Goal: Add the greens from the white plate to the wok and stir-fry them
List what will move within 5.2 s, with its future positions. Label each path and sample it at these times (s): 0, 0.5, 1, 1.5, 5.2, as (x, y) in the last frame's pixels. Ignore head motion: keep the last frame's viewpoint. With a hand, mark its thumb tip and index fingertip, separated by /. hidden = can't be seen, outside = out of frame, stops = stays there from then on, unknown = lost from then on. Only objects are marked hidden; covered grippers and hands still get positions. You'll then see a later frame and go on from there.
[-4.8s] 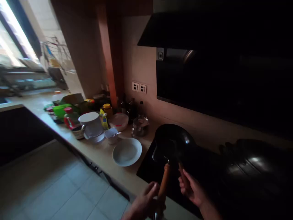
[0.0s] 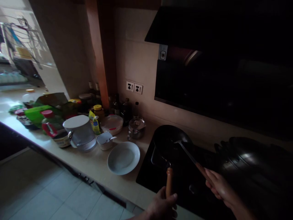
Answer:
black wok with wooden handle: (172, 144) (172, 144) (172, 144) (173, 144) (186, 150)
metal spatula with wooden handle: (193, 160) (191, 165) (195, 166) (182, 160) (189, 153)
white plate: (124, 158) (124, 158) (124, 158) (124, 158) (144, 145)
left hand: (174, 190)/(170, 188) (176, 192)/(170, 189) (176, 192)/(171, 189) (172, 186)/(172, 190) (136, 156)/(135, 146)
right hand: (205, 168)/(201, 169) (207, 177)/(203, 178) (213, 181)/(209, 183) (190, 167)/(187, 171) (201, 163)/(196, 158)

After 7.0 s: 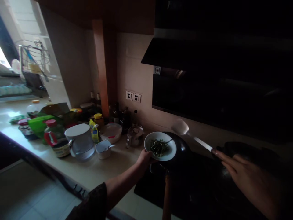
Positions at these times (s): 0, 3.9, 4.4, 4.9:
black wok with wooden handle: (178, 155) (167, 162) (142, 176) (129, 175)
metal spatula with wooden handle: (201, 142) hidden (151, 155) (151, 161)
white plate: (160, 146) (125, 167) stops
cooked leafy greens: (159, 147) (126, 168) stops
left hand: (155, 155)/(154, 148) outside outside outside

